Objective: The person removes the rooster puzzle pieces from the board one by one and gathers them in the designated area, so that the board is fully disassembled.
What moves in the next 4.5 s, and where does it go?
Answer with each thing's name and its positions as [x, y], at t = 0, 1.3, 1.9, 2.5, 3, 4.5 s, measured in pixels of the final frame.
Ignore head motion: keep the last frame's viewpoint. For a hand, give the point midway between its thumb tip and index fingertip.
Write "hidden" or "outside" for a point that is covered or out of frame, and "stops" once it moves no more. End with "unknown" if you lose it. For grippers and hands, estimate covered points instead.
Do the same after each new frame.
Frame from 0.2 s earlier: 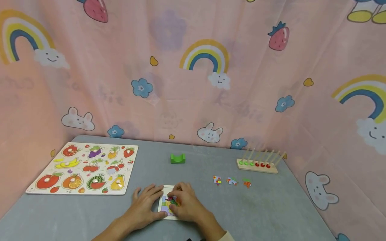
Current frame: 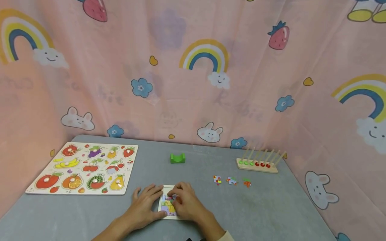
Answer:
blue and green jigsaw piece with rooster tail: [169, 199] [174, 193] [186, 189] [207, 185] [217, 185] [220, 193]
right hand: [177, 198] [180, 192] [192, 188] [213, 185] [223, 184] [224, 192]

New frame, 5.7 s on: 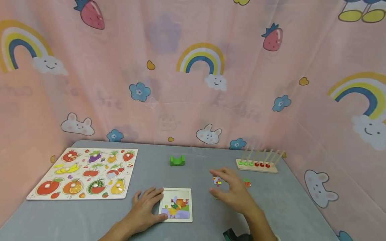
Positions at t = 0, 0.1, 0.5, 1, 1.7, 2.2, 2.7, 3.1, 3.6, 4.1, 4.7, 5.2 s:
green and orange jigsaw piece with rooster wing: [176, 204] [176, 204] [176, 204] [176, 204] [176, 204] [176, 204] [176, 204] [176, 202] [176, 201] [182, 196] [196, 191] [212, 189]
right hand: [214, 179] [210, 179] [200, 180] [188, 185] [180, 194] [180, 199] [183, 199] [183, 200] [182, 196] [188, 192] [201, 189] [216, 186]

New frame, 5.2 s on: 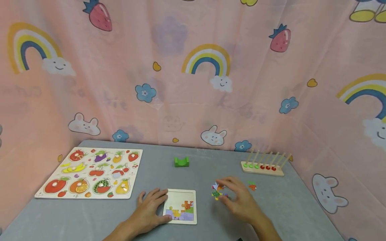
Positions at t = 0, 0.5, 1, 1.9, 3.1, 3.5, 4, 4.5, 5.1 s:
green and orange jigsaw piece with rooster wing: [217, 191] [231, 192] [238, 193] [240, 199] stops
right hand: [221, 188] [235, 189] [243, 190] [245, 195] [244, 185] [232, 185] [213, 184] [198, 187] [191, 196]

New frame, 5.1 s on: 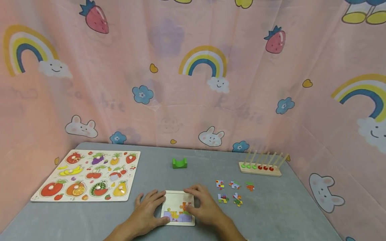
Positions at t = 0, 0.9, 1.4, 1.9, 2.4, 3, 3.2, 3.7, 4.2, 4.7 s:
orange jigsaw piece with rooster neck: [185, 206] [186, 206] [186, 205] [186, 205] [186, 205] [187, 202] [189, 200] [198, 198] [212, 194] [225, 191]
right hand: [189, 197] [188, 207] [188, 207] [190, 206] [190, 204] [192, 198] [195, 196] [205, 194] [218, 192] [231, 190]

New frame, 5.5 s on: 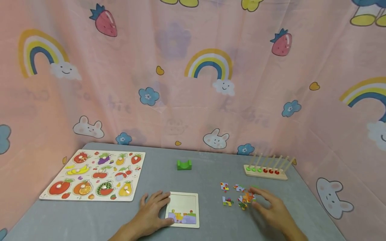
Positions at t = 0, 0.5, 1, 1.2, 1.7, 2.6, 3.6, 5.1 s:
orange jigsaw piece with rooster neck: [249, 197] [255, 200] [256, 202] [256, 203] [257, 205] hidden hidden [258, 205]
right hand: [255, 194] [261, 196] [260, 198] [261, 199] [263, 199] [255, 189] [224, 189] [181, 202]

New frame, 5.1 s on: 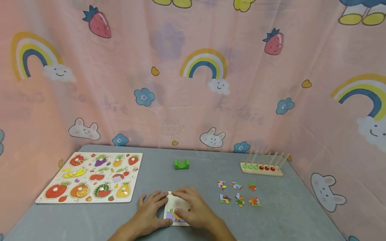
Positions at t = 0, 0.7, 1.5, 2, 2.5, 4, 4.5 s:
purple corner jigsaw piece: [170, 216] [170, 216] [171, 215] [171, 214] [173, 213] [215, 204] [227, 206]
right hand: [179, 201] [178, 209] [180, 212] [177, 213] [180, 209] [220, 201] [230, 202]

